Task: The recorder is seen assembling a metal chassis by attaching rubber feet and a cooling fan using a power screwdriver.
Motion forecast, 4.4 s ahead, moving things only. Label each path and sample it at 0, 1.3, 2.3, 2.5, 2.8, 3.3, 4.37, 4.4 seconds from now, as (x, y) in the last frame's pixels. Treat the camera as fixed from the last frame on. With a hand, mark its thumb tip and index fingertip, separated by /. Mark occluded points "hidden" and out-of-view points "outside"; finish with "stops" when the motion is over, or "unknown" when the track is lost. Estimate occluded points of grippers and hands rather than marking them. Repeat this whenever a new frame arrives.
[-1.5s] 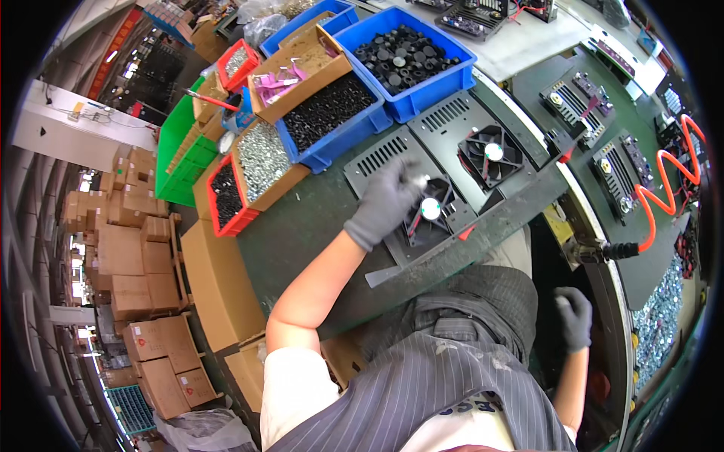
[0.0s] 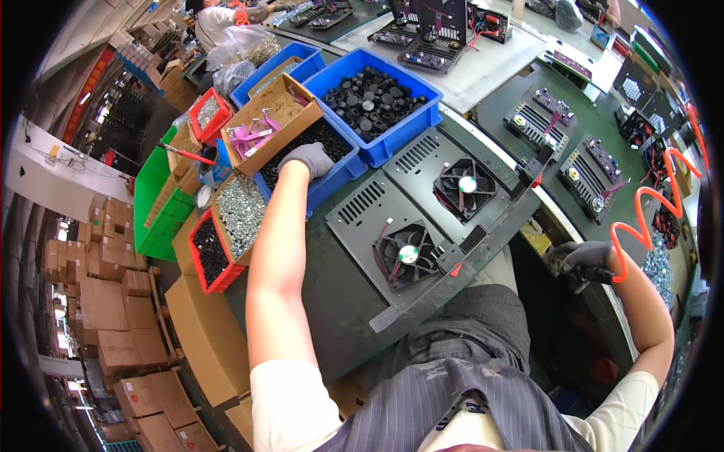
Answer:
pneumatic screwdriver with orange hose: (569, 266) (515, 300) (552, 319) (552, 315) (549, 316) (551, 295) (571, 257) (572, 257)
handful of small black screws: hidden (274, 229) (480, 288) (487, 282) (491, 281) (481, 299) hidden hidden
left hand: (336, 166)/(322, 155) (271, 208)/(279, 197) (489, 261)/(501, 264) (493, 251)/(508, 260) (501, 253)/(509, 262) (486, 275)/(495, 289) (449, 213)/(442, 203) (450, 211)/(442, 201)
right hand: (568, 270)/(557, 254) (526, 332)/(520, 287) (569, 354)/(539, 319) (570, 350)/(540, 314) (565, 349)/(539, 313) (557, 331)/(544, 289) (581, 285)/(563, 258) (581, 285)/(563, 259)

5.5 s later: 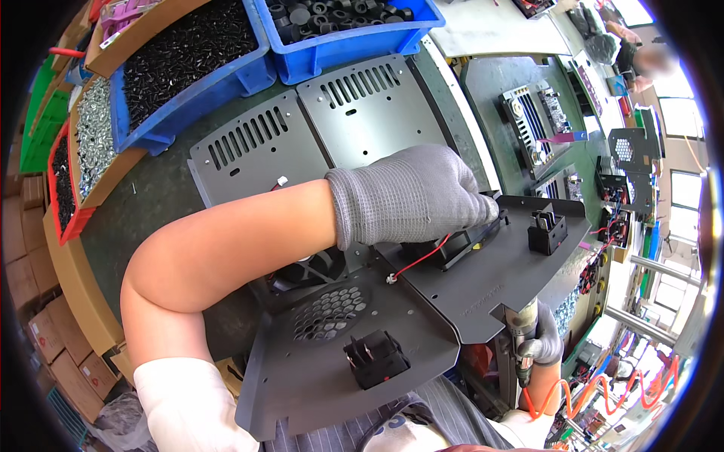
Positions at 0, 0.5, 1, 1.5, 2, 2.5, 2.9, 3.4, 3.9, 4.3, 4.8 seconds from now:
pneumatic screwdriver with orange hose: (521, 320) (522, 306) (520, 315) (496, 352) (480, 368) (476, 368) (470, 368) (492, 356) (454, 346) stops
black cooling fan: (466, 235) (449, 247) (462, 264) stops
handful of small black screws: hidden hidden hidden hidden (391, 250) (456, 277) hidden hidden hidden hidden hidden
left hand: (490, 216)/(460, 215) (495, 225)/(473, 217) (460, 186)/(443, 167) (359, 129)/(383, 133) (465, 185)/(473, 200) (528, 245)/(474, 252) (533, 270)/(483, 250) (413, 234)/(415, 204) (391, 245)/(397, 219) (381, 237)/(388, 212) (382, 200)/(397, 182)
right hand: (525, 353)/(509, 308) (518, 345)/(510, 293) (511, 360)/(505, 307) (490, 410)/(472, 336) (469, 425)/(449, 355) (466, 426)/(446, 353) (456, 423)/(442, 353) (487, 409)/(470, 335) (453, 392)/(442, 330) (446, 387)/(440, 330) (455, 396)/(442, 332)

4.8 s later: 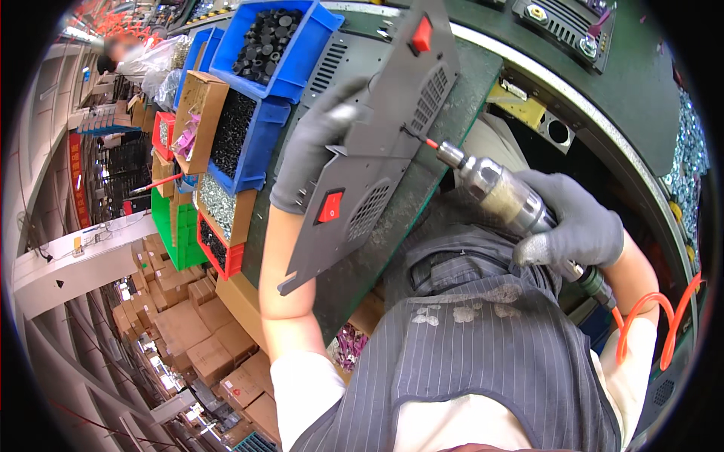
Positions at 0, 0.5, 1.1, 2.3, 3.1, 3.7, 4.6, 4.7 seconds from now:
pneumatic screwdriver with orange hose: (508, 199) (515, 206) (528, 214) (554, 218) (535, 201) (520, 215) (503, 198) (501, 196)
handful of small black screws: hidden (317, 138) (301, 135) hidden hidden hidden hidden hidden
left hand: (347, 118)/(362, 101) (311, 109)/(329, 90) (282, 99)/(323, 97) outside/(411, 55) (407, 20)/(409, 64) (371, 97)/(374, 101) (383, 141)/(389, 134) (385, 131)/(393, 129)
right hand: (523, 266)/(502, 198) (524, 269)/(509, 199) (532, 285)/(523, 202) (565, 315)/(529, 186) (547, 296)/(519, 176) (531, 273)/(515, 208) (514, 239)/(497, 195) (512, 235)/(497, 196)

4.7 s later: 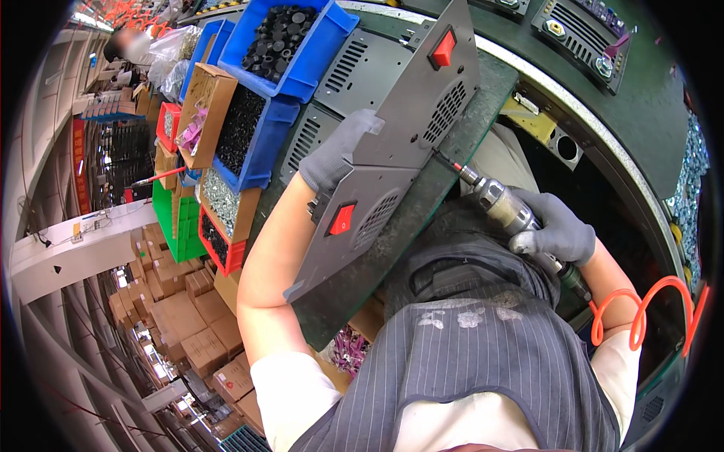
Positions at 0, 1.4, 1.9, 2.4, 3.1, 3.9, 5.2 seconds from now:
pneumatic screwdriver with orange hose: (508, 210) (475, 203) (516, 219) (560, 174) (540, 158) (507, 223) (497, 257)
bent metal chassis with red switch: (409, 96) (409, 96) (409, 96) (409, 96) (409, 96) (409, 96) (395, 102)
left hand: (396, 138)/(404, 136) (267, 52)/(362, 75) (349, 82)/(398, 85) (428, 106)/(434, 93) (433, 112)/(443, 98) (348, 271)/(370, 272) (381, 260)/(378, 252)
right hand: (516, 250)/(504, 210) (491, 301)/(458, 185) (553, 320)/(493, 211) (568, 220)/(556, 175) (546, 196)/(534, 154) (513, 260)/(500, 221) (505, 319)/(490, 243)

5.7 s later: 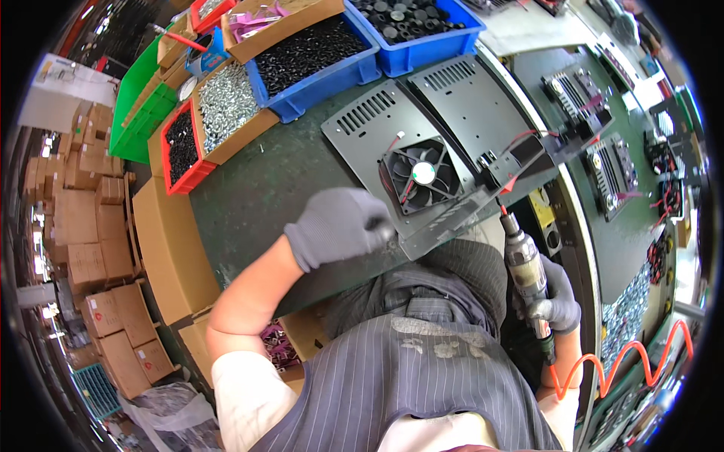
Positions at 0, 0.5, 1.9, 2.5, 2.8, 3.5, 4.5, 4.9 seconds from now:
pneumatic screwdriver with orange hose: (525, 268) (533, 275) (551, 284) (537, 280) (481, 308) (433, 301) (522, 318) (477, 307)
black cooling fan: (422, 174) (415, 163) (442, 210) (435, 209) (435, 209) (435, 209) hidden hidden
bent metal chassis with red switch: (424, 181) (424, 181) (424, 181) (424, 181) (424, 181) (424, 181) (430, 164) (424, 169)
left hand: (387, 229)/(379, 216) (389, 192)/(388, 181) (472, 190)/(460, 203) (428, 159)/(418, 152) (333, 177)/(352, 165) (351, 227)/(378, 225) (420, 224)/(405, 199) (410, 226)/(403, 205)
right hand: (534, 315)/(515, 266) (543, 316)/(523, 273) (554, 321)/(536, 271) (533, 324)/(525, 273) (481, 352)/(472, 300) (438, 347)/(422, 292) (517, 379)/(500, 326) (487, 349)/(464, 301)

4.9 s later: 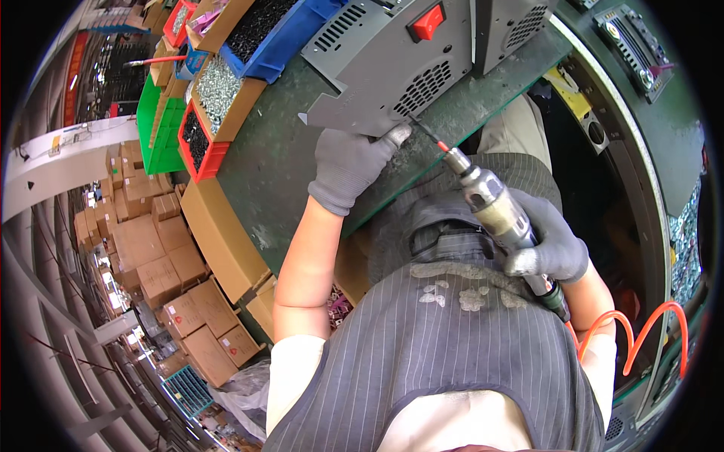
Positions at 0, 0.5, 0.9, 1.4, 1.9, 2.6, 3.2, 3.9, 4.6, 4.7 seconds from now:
pneumatic screwdriver with orange hose: (499, 215) (475, 208) (477, 209) (460, 216) (441, 228) (457, 233) (480, 204) (479, 199) (476, 229) (477, 229)
handful of small black screws: hidden hidden hidden (348, 170) hidden hidden hidden (351, 139) hidden hidden
left hand: (409, 137)/(397, 118) (407, 134)/(397, 119) (388, 138)/(386, 129) (344, 146)/(358, 140) (336, 152)/(352, 178) (381, 156)/(376, 184) (364, 110)/(371, 124) (347, 111)/(358, 115) (355, 159)/(365, 143) (364, 160)/(380, 152)
right hand: (515, 270)/(487, 211) (481, 270)/(462, 206) (485, 279)/(471, 211) (467, 272)/(452, 212) (458, 287)/(435, 228) (472, 290)/(457, 225) (476, 249)/(474, 196) (477, 244)/(472, 192) (485, 282)/(466, 217) (489, 286)/(467, 221)

